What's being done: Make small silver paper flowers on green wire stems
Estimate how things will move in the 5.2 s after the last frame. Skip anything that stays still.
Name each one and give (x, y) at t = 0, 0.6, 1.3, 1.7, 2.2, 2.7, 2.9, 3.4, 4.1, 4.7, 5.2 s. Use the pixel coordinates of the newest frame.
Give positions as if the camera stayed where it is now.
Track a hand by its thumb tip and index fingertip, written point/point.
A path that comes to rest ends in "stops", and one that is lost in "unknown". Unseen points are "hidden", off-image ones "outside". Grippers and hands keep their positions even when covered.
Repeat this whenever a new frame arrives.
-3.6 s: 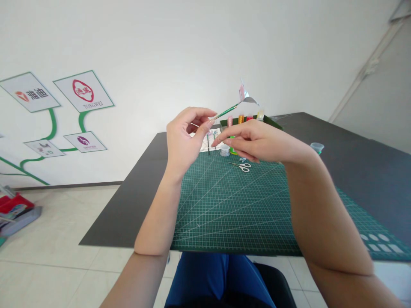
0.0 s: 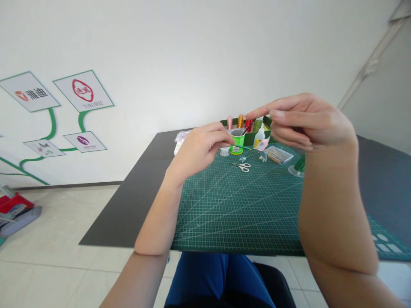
silver paper flower on green wire stem: (256, 150) (265, 157) (274, 137) (267, 126) (263, 116) (272, 127) (285, 139) (269, 114) (212, 78) (149, 63) (137, 66)
left hand: (227, 141)/(234, 147) (238, 144)/(238, 152) (239, 132)/(240, 136) (235, 126)/(239, 130) (229, 124)/(232, 124) (242, 130)/(244, 133) (249, 134)/(253, 141) (237, 127)/(239, 126) (206, 107)/(201, 105) (166, 99)/(163, 95) (159, 98)/(154, 95)
right hand: (269, 116)/(244, 119) (265, 114)/(241, 119) (253, 124)/(235, 131) (249, 131)/(231, 134) (257, 127)/(236, 130) (258, 119)/(240, 120) (259, 113)/(247, 115) (252, 119)/(242, 121) (243, 124)/(238, 129) (243, 126)/(241, 131) (247, 130)/(245, 134)

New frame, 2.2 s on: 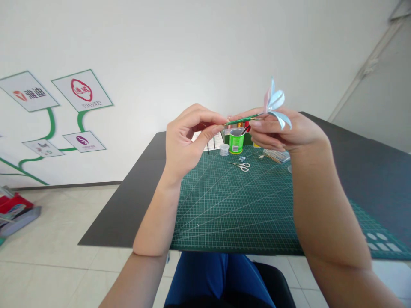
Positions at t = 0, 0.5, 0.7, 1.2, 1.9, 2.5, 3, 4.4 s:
silver paper flower on green wire stem: (258, 115) (267, 126) (280, 138) (264, 113) (207, 77) (144, 62) (132, 65) (202, 84)
left hand: (224, 123)/(228, 124) (237, 129)/(240, 133) (245, 134)/(249, 140) (232, 126)/(234, 125) (201, 106)/(197, 104) (162, 98)/(159, 94) (154, 97)/(150, 94) (199, 111)/(197, 109)
right hand: (252, 126)/(232, 129) (253, 118)/(236, 120) (255, 113)/(242, 115) (248, 118)/(238, 121) (240, 124)/(235, 129) (241, 126)/(238, 130) (244, 130)/(243, 134) (245, 127)/(240, 118)

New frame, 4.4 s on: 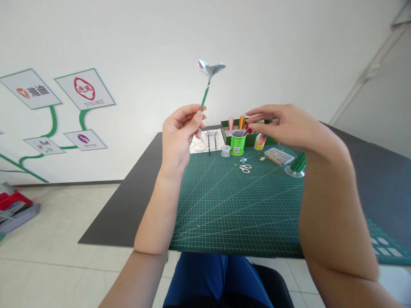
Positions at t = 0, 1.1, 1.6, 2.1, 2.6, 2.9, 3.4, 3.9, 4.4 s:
silver paper flower on green wire stem: (208, 85) (235, 103) (246, 120) (242, 149) (240, 168) (238, 176) (244, 181) (245, 176) (242, 174)
left hand: (205, 112)/(202, 109) (218, 122)/(220, 119) (226, 130)/(228, 129) (218, 154)/(225, 152) (220, 175)/(224, 175) (224, 180)/(228, 182) (229, 182)/(233, 186) (230, 178)/(234, 181) (227, 176)/(231, 178)
right hand: (249, 128)/(243, 119) (235, 134)/(226, 135) (237, 148)/(226, 154) (225, 156)/(215, 161) (230, 165)/(225, 169) (241, 159)/(232, 160) (240, 158)/(232, 155) (236, 160)/(231, 157) (235, 160)/(230, 157)

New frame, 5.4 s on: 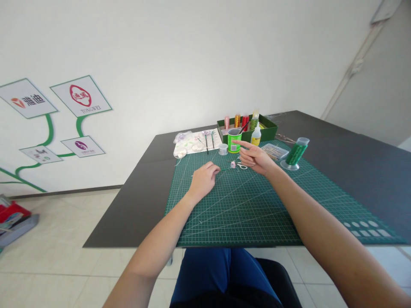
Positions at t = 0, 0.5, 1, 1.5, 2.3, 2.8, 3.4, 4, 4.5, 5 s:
silver paper flower on green wire stem: (229, 168) (222, 163) (232, 176) (243, 185) (226, 155) (215, 150) (208, 147) (201, 148) (205, 154) (212, 158)
left hand: (216, 171)/(220, 173) (210, 170)/(215, 171) (218, 177)/(223, 180) (229, 184)/(231, 186) (217, 164)/(216, 163) (208, 159)/(208, 158) (202, 158)/(202, 156) (194, 159)/(196, 156) (196, 161)/(200, 159) (203, 165)/(207, 165)
right hand: (239, 151)/(232, 142) (231, 159)/(222, 145) (241, 151)/(232, 145) (238, 152)/(233, 149) (230, 162)/(225, 161) (228, 167)/(223, 169) (229, 169)/(222, 172) (225, 174)/(218, 177) (221, 179)/(215, 183) (223, 174)/(217, 178)

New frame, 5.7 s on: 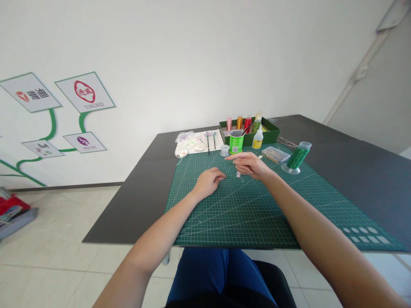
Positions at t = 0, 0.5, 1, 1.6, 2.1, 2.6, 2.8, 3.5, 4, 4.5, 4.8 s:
silver paper flower on green wire stem: (234, 176) (242, 182) (245, 182) (246, 179) (242, 171) (234, 160) (230, 157) (220, 154) (217, 153) stops
left hand: (221, 177)/(226, 179) (228, 181)/(233, 183) (231, 182)/(234, 185) (233, 180)/(234, 182) (229, 175)/(229, 176) (223, 168)/(223, 168) (220, 165)/(220, 165) (214, 162)/(214, 161) (210, 161)/(212, 160) stops
right hand: (234, 162)/(225, 160) (239, 159)/(230, 157) (238, 160)/(231, 158) (235, 164)/(227, 162) (230, 167)/(224, 165) (228, 171)/(220, 169) (228, 172)/(220, 170) (228, 174)/(219, 173) (227, 174)/(219, 175) (226, 177)/(217, 177) (226, 178)/(217, 180)

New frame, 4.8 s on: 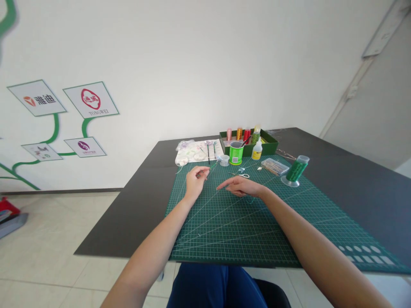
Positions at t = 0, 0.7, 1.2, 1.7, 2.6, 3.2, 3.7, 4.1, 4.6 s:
silver paper flower on green wire stem: (216, 163) (216, 164) (218, 168) (223, 176) (231, 185) (236, 190) (238, 193) (239, 192) (238, 185)
left hand: (209, 171)/(210, 169) (208, 172)/(210, 170) (208, 174)/(212, 174) (212, 179)/(216, 179) (218, 185)/(223, 187) (223, 188)/(225, 191) (225, 191)/(227, 193) (227, 190)/(228, 192) (225, 185)/(225, 187)
right hand: (226, 190)/(217, 191) (226, 191)/(217, 192) (226, 192)/(216, 194) (227, 190)/(216, 191) (233, 179)/(221, 176) (236, 178)/(224, 175) (238, 178)/(225, 177) (237, 180)/(225, 178) (233, 183)/(222, 182)

